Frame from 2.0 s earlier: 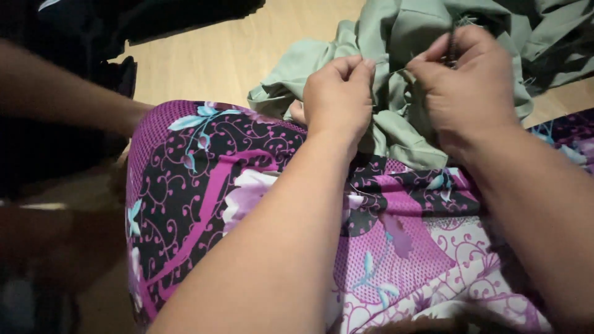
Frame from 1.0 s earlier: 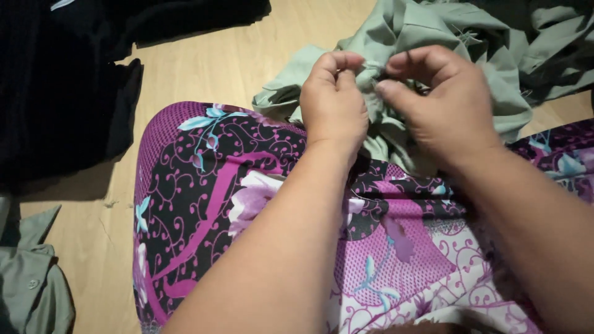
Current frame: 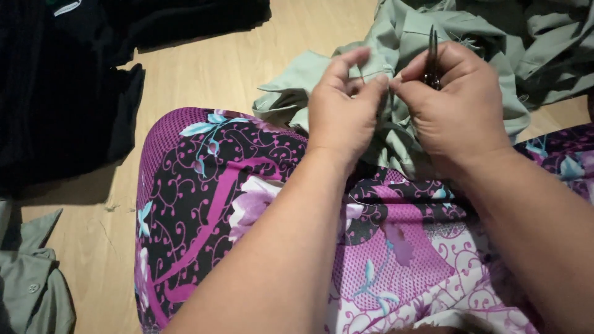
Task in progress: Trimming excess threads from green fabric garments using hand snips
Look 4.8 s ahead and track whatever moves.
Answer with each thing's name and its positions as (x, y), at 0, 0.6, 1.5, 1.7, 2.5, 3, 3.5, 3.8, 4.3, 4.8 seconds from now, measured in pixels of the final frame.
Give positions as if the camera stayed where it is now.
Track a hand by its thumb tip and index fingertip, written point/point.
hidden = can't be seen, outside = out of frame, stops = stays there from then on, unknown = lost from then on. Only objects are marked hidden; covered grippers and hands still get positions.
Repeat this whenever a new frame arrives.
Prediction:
sage green button shirt: (392, 65) (392, 79) (389, 68) (380, 67) (389, 62) (395, 54) (394, 54) (396, 54) (394, 68) (381, 73)
black thread snips: (432, 61) (434, 42) hidden hidden (417, 62) (399, 81) (392, 79) (391, 77) (427, 74) (435, 58)
left hand: (384, 78)/(372, 53) (355, 69)/(357, 67) (360, 70)/(354, 50) (367, 74)/(359, 51) (376, 81)/(377, 77) (353, 65)/(355, 72) (350, 63)/(352, 69) (351, 65)/(355, 71) (364, 77)/(363, 99) (336, 62)/(340, 95)
right hand: (394, 79)/(405, 78) (410, 79)/(407, 55) (382, 88)/(392, 113) (390, 74)/(394, 106) (390, 78)/(395, 85) (391, 92)/(398, 71) (387, 92)/(394, 68) (386, 89)/(389, 68) (379, 98)/(396, 101) (400, 75)/(397, 89)

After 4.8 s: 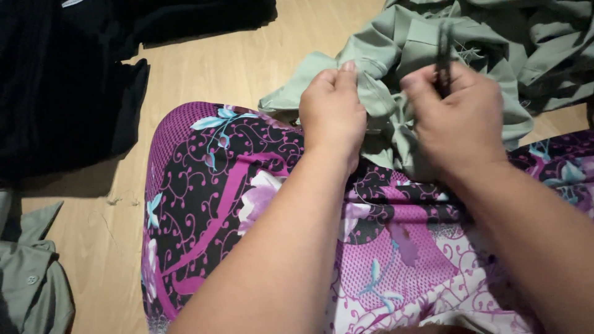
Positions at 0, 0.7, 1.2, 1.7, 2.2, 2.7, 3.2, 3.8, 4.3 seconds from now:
sage green button shirt: (390, 76) (404, 86) (392, 81) (388, 80) (386, 83) (387, 80) (399, 67) stops
black thread snips: (444, 63) (494, 56) (434, 68) (449, 58) (432, 56) (415, 60) (395, 84) (391, 84) (397, 81)
left hand: (346, 64)/(349, 97) (327, 63)/(343, 76) (337, 62)/(345, 77) (334, 60)/(344, 70) (358, 66)/(358, 74) (347, 62)/(350, 67) (350, 58)/(352, 61) (360, 59)/(360, 61) (367, 59)/(365, 62)
right hand: (408, 79)/(405, 92) (452, 64)/(455, 67) (408, 80)/(408, 91) (405, 73)/(413, 62) (398, 74)/(401, 84) (404, 73)/(399, 89) (397, 97)/(400, 85) (394, 99)/(396, 90) (402, 91)/(401, 93)

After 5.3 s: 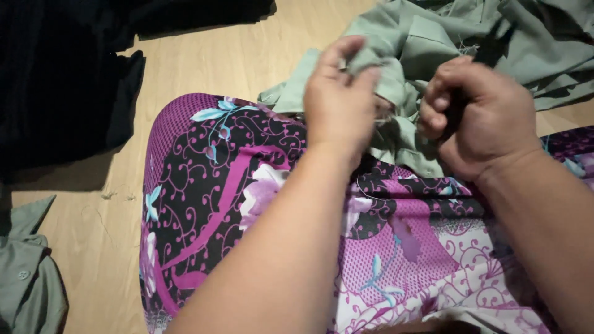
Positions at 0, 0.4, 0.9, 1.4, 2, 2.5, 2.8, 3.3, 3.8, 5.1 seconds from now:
sage green button shirt: (407, 74) (399, 69) (403, 78) (393, 67) (402, 70) (417, 82) (423, 81) (419, 83) (409, 79) (415, 89)
black thread snips: (483, 65) (437, 89) (493, 55) (472, 81) (450, 108) (518, 80) (528, 105) (516, 108) (502, 62) hidden
left hand: (377, 70)/(364, 40) (363, 63)/(331, 37) (342, 61)/(311, 41) (379, 63)/(362, 26) (415, 103)/(417, 100) (313, 61)/(327, 67) (289, 63)/(301, 70) (326, 69)/(338, 69) (371, 63)/(372, 67) (342, 72)/(336, 66)
right hand: (438, 80)/(453, 92) (373, 100)/(412, 61) (451, 57)/(450, 59) (409, 49)/(407, 81) (449, 70)/(438, 66) (493, 71)/(501, 73) (556, 64)/(546, 65) (544, 66)/(535, 45) (483, 98)/(482, 90) (575, 45)/(571, 49)

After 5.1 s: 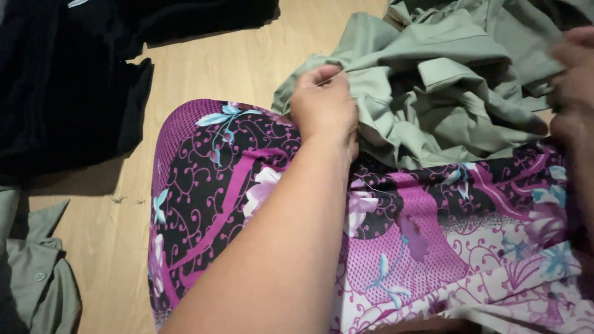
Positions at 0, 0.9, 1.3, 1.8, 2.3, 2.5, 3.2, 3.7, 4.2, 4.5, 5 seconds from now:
sage green button shirt: (418, 88) (409, 78) (416, 86) (415, 81) (424, 84) (423, 82) (420, 82) (412, 86) (410, 82) (408, 86) (405, 86)
black thread snips: hidden (480, 82) (540, 36) (540, 37) (561, 50) (564, 51) (462, 86) (458, 95) (468, 89) (457, 99) (456, 86)
left hand: (344, 74)/(338, 68) (426, 107)/(384, 86) (358, 73)/(370, 93) (334, 74)/(332, 60) (395, 88)/(401, 84) (373, 81)/(367, 94) (388, 86)/(392, 83) (364, 98)/(376, 106) (397, 111)/(391, 129) (372, 88)/(382, 101) (369, 120)/(385, 126)
right hand: (583, 39)/(579, 44) (452, 97)/(456, 105) (485, 59)/(496, 58) (486, 61)/(493, 60) (534, 67)/(543, 64) (532, 67)/(537, 76) (425, 122)/(443, 107) (424, 132)/(433, 121) (429, 130)/(437, 118) (431, 139)/(436, 129) (440, 109)/(424, 100)

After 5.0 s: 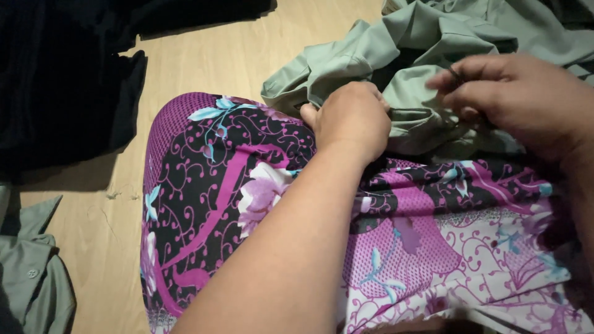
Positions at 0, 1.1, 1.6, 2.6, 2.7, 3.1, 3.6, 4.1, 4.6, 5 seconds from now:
sage green button shirt: (407, 79) (403, 75) (397, 74) (401, 74) (401, 74) (399, 76) (406, 81) (417, 61) (423, 58) (422, 58)
black thread snips: (459, 79) (419, 96) (406, 102) (415, 99) (411, 103) (417, 89) (426, 113) (402, 86) (417, 82) (416, 74)
left hand: (369, 114)/(386, 120) (363, 110)/(371, 106) (371, 108)/(373, 104) (356, 119)/(375, 123) (358, 117)/(375, 120) (363, 108)/(370, 108) (390, 116)/(364, 72) (384, 116)/(397, 100) (389, 117)/(405, 114) (383, 99)/(384, 111)
right hand: (442, 102)/(426, 93) (416, 113)/(427, 89) (400, 115)/(410, 99) (422, 114)/(430, 90) (416, 115)/(426, 93) (420, 100)/(428, 90) (433, 114)/(434, 118) (396, 111)/(395, 111) (397, 103)/(407, 117) (408, 91)/(414, 108)

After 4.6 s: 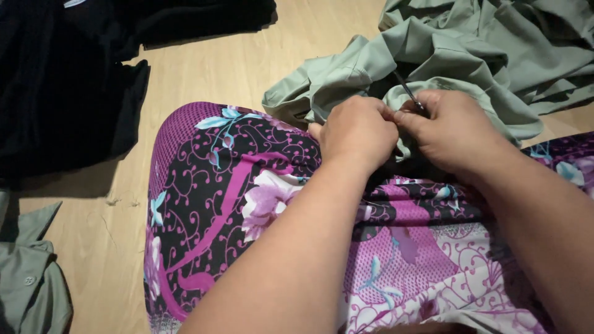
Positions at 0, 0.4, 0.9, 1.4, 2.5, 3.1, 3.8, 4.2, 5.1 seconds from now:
sage green button shirt: (416, 72) (416, 72) (408, 84) (403, 83) (401, 93) (415, 91) (432, 94) (417, 88) (405, 71)
black thread snips: (411, 95) (410, 87) (402, 115) (388, 116) (441, 90) (542, 45) (498, 52) (504, 45) (496, 44)
left hand: (384, 127)/(400, 124) (379, 110)/(380, 121) (368, 101)/(372, 110) (368, 99)/(363, 110) (349, 68)/(322, 46) (328, 98)/(315, 63) (421, 84)/(399, 80) (383, 78)/(385, 96) (321, 62)/(339, 60)
right hand: (392, 114)/(402, 128) (402, 103)/(408, 119) (400, 125)/(404, 121) (388, 123)/(403, 129) (416, 105)/(423, 89) (498, 64)/(521, 56) (469, 68)/(438, 75) (466, 72)/(474, 67) (449, 64)/(462, 37)

